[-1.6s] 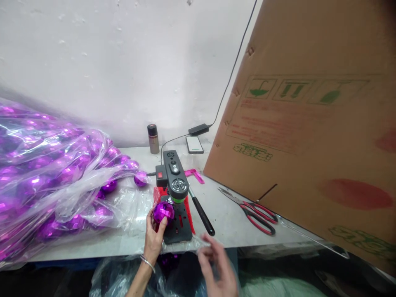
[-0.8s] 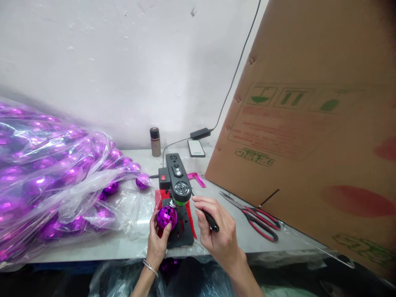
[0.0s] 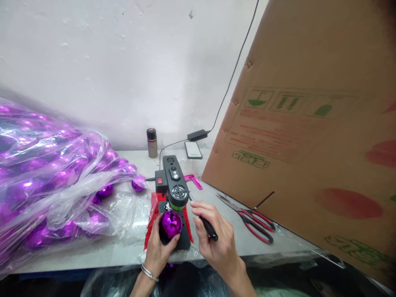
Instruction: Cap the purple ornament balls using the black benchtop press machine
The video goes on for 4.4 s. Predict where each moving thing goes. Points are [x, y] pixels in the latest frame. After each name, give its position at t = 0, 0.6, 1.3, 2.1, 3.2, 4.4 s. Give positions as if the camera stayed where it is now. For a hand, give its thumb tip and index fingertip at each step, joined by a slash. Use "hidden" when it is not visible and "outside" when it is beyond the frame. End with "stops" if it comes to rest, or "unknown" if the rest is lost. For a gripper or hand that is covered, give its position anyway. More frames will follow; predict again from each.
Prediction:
black press lever handle: [207, 225] [206, 226] [207, 229] [208, 241] [208, 243] [201, 243]
left hand: [175, 231]/[162, 214] [166, 225]/[156, 213] [177, 230]/[166, 212] [179, 234]/[168, 214] stops
right hand: [198, 218]/[190, 215] [198, 218]/[190, 216] [198, 220]/[191, 217] [198, 221]/[190, 233] [199, 223]/[190, 234] [198, 231]/[190, 242]

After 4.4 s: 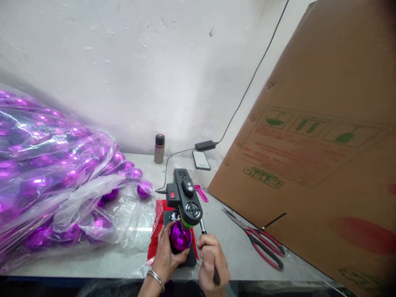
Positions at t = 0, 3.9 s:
shiny purple ornament ball: [145, 190] [152, 252]
black press lever handle: [212, 262] [223, 244]
left hand: [183, 246]/[173, 223] [138, 234]/[161, 243]
right hand: [211, 250]/[201, 261] [156, 276]/[154, 250]

